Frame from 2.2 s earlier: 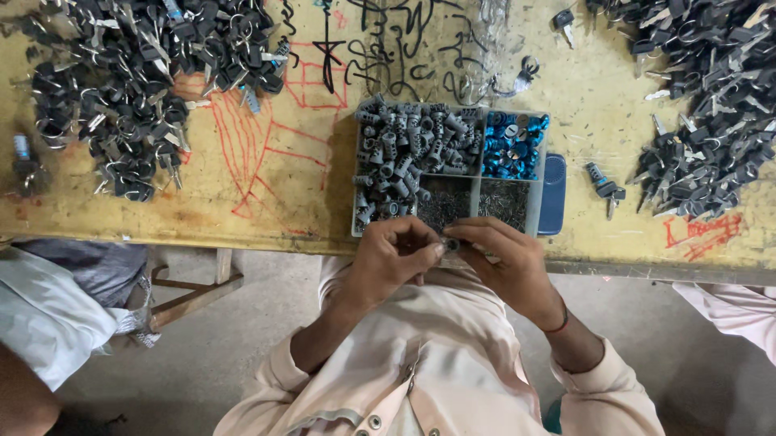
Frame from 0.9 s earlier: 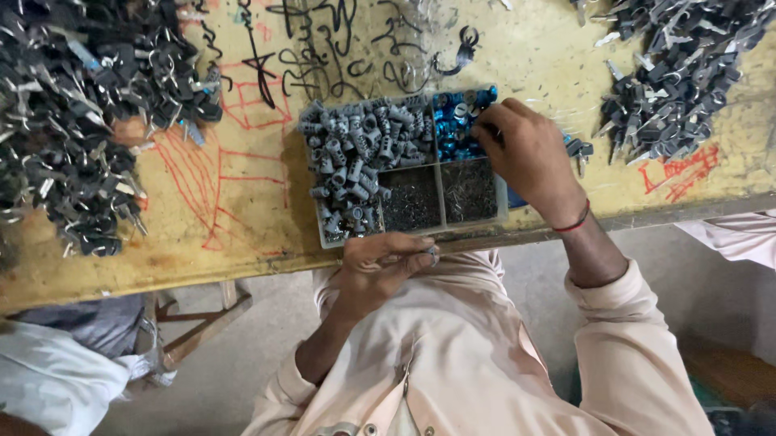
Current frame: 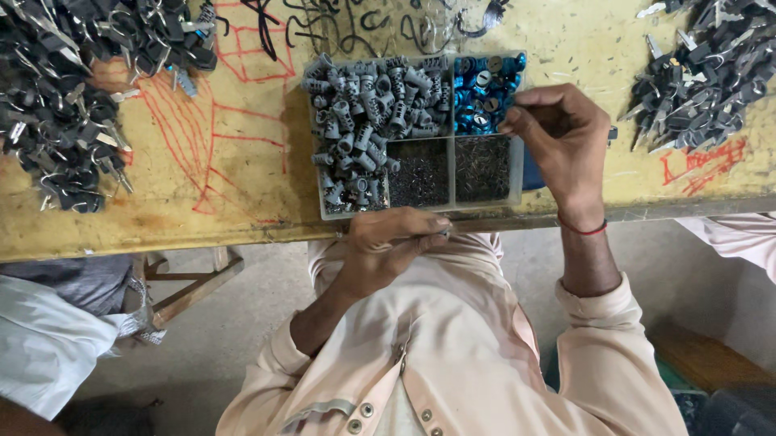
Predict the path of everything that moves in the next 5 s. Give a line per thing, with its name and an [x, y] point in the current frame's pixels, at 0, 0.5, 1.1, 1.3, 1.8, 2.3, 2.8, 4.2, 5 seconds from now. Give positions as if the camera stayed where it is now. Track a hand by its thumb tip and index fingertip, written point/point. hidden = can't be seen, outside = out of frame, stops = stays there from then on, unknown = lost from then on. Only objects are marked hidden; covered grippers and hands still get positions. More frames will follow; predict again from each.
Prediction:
black keys with a blue-capped lock cylinder: [597, 129] [597, 129] [597, 129] [597, 129] [474, 180] [421, 205] [457, 32] hidden hidden
shiny blue lock cap: hidden [461, 220] [439, 236] [438, 223] [439, 216] hidden hidden hidden hidden
left hand: [439, 240]/[440, 226] [434, 240]/[440, 226] [434, 238]/[443, 216] [428, 227]/[436, 206] [427, 223]/[430, 209] [425, 227]/[415, 213] [388, 272]/[376, 270] [340, 217]/[347, 203] [381, 216]/[374, 207]
right hand: [514, 117]/[518, 97] [472, 223]/[459, 211] [450, 233]/[442, 195] [598, 161]/[617, 137] [471, 206]/[517, 192] [442, 236]/[455, 206] [474, 195]/[512, 100] [430, 181]/[434, 168] [448, 175]/[446, 174]

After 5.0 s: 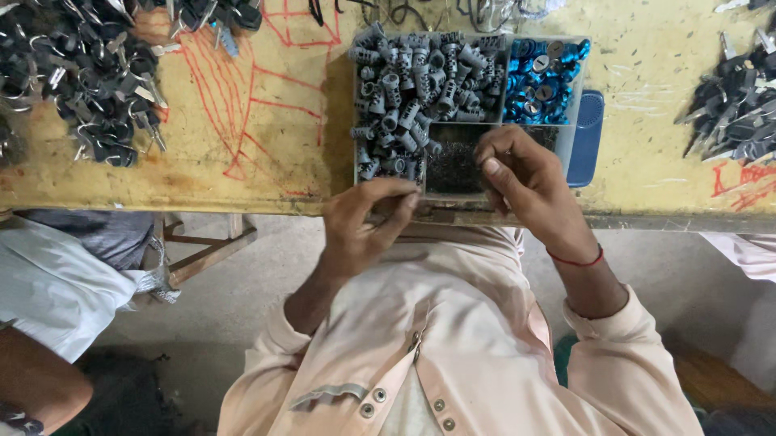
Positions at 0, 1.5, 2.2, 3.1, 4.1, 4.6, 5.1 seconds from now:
left hand: [414, 200]/[409, 189] [446, 182]/[453, 171] [456, 203]/[462, 197] [467, 209]/[469, 201] [458, 202]/[461, 194] [457, 205]/[461, 198] [452, 229]/[457, 225]
right hand: [487, 164]/[485, 163] [474, 180]/[471, 171] [513, 184]/[518, 175] [526, 173]/[532, 165] [476, 205]/[483, 194] [473, 208]/[484, 198] [468, 235]/[471, 219]

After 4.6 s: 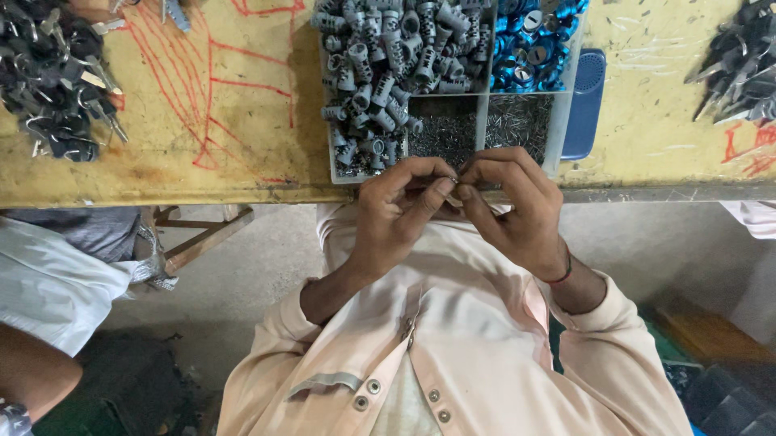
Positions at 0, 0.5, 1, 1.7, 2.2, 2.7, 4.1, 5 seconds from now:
left hand: [445, 183]/[449, 175] [441, 209]/[447, 204] [434, 203]/[441, 200] [435, 199]/[439, 199] [428, 189]/[433, 188] [448, 187]/[450, 185] [438, 194]/[445, 193] [454, 246]/[457, 243]
right hand: [463, 185]/[473, 174] [459, 214]/[461, 198] [460, 174]/[462, 155] [480, 185]/[470, 165] [647, 241]/[668, 216] unknown

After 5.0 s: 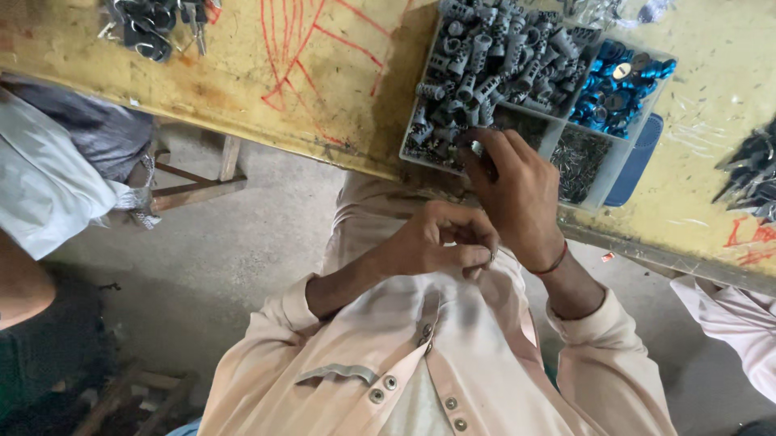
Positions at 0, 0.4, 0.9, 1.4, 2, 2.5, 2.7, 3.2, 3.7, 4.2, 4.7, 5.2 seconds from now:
grey lock cylinder: [477, 148] [499, 199] [510, 214] [498, 200] [519, 189] [508, 179] [508, 186] [509, 187] [505, 189] [511, 193] [512, 201] [508, 209]
left hand: [484, 257]/[486, 255] [471, 219]/[477, 219] [492, 216]/[485, 214] [491, 204]/[481, 206] [504, 198]/[510, 177] [495, 189]/[507, 172] [494, 193]/[505, 176] [498, 196]/[507, 178] [495, 198]/[504, 180] [498, 200]/[509, 183] [500, 208]/[511, 191] [494, 219]/[505, 203]
right hand: [467, 153]/[477, 139] [505, 207]/[512, 181] [516, 215]/[513, 196] [525, 217]/[513, 197] [511, 201]/[521, 162] outside/[580, 393] outside/[667, 427] outside outside/[681, 434] [625, 369]/[580, 344] [564, 375]/[517, 369] [481, 291]/[463, 264]

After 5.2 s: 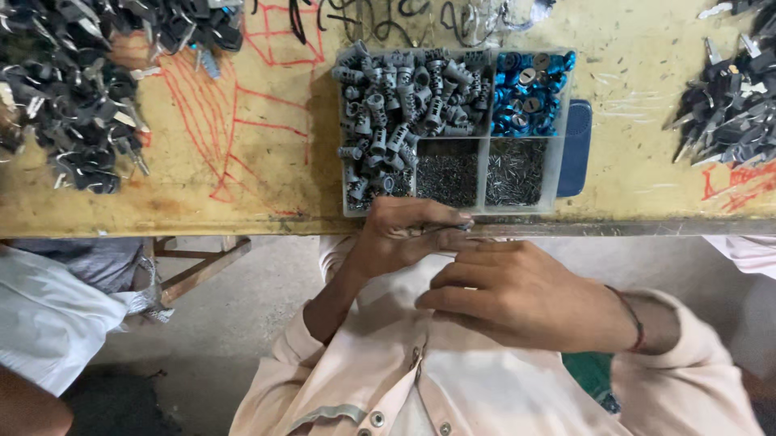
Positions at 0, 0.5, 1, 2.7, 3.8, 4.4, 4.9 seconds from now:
grey lock cylinder: [466, 225] [460, 221] hidden hidden hidden [625, 95] [625, 95]
shiny blue lock cap: hidden hidden hidden [456, 222] hidden [630, 109] [630, 109]
pair of black-headed keys: hidden hidden hidden hidden [466, 252] [631, 130] [631, 130]
left hand: [456, 238]/[460, 220] [446, 233]/[452, 222] [451, 219]/[455, 211] [449, 224]/[452, 206] [458, 263]/[461, 225] [373, 222]/[371, 208] [376, 193]/[378, 181]
right hand: [447, 324]/[422, 302] [532, 198]/[524, 182] [553, 88]/[552, 83] unknown

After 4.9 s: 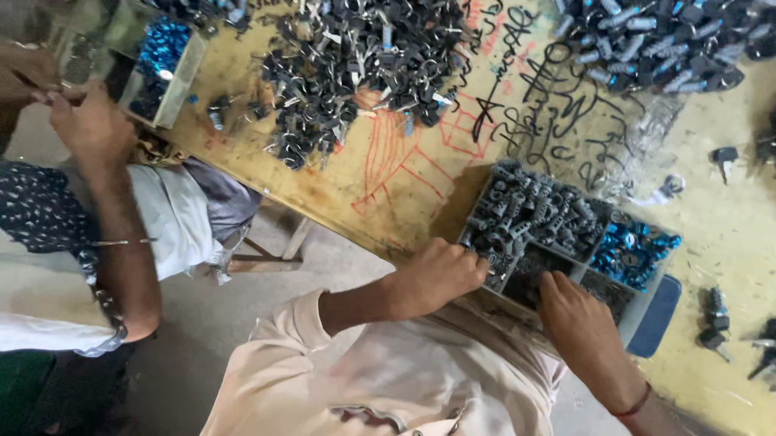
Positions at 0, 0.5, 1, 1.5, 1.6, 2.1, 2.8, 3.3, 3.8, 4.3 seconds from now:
left hand: [466, 276]/[472, 267] [458, 270]/[464, 264] [464, 280]/[476, 268] [461, 278]/[484, 266] [468, 277]/[484, 267] [528, 291]/[537, 279] [533, 291]/[540, 280] [529, 307]/[529, 306] [534, 303]/[537, 300] [532, 314]/[536, 307]
right hand: [539, 301]/[545, 289] [539, 296]/[544, 287] [545, 289]/[548, 281] [542, 286]/[550, 277] [542, 285]/[550, 276] [553, 293]/[552, 286] [546, 295]/[559, 290] [571, 310]/[579, 302] [573, 319]/[569, 315] [545, 324]/[546, 319]

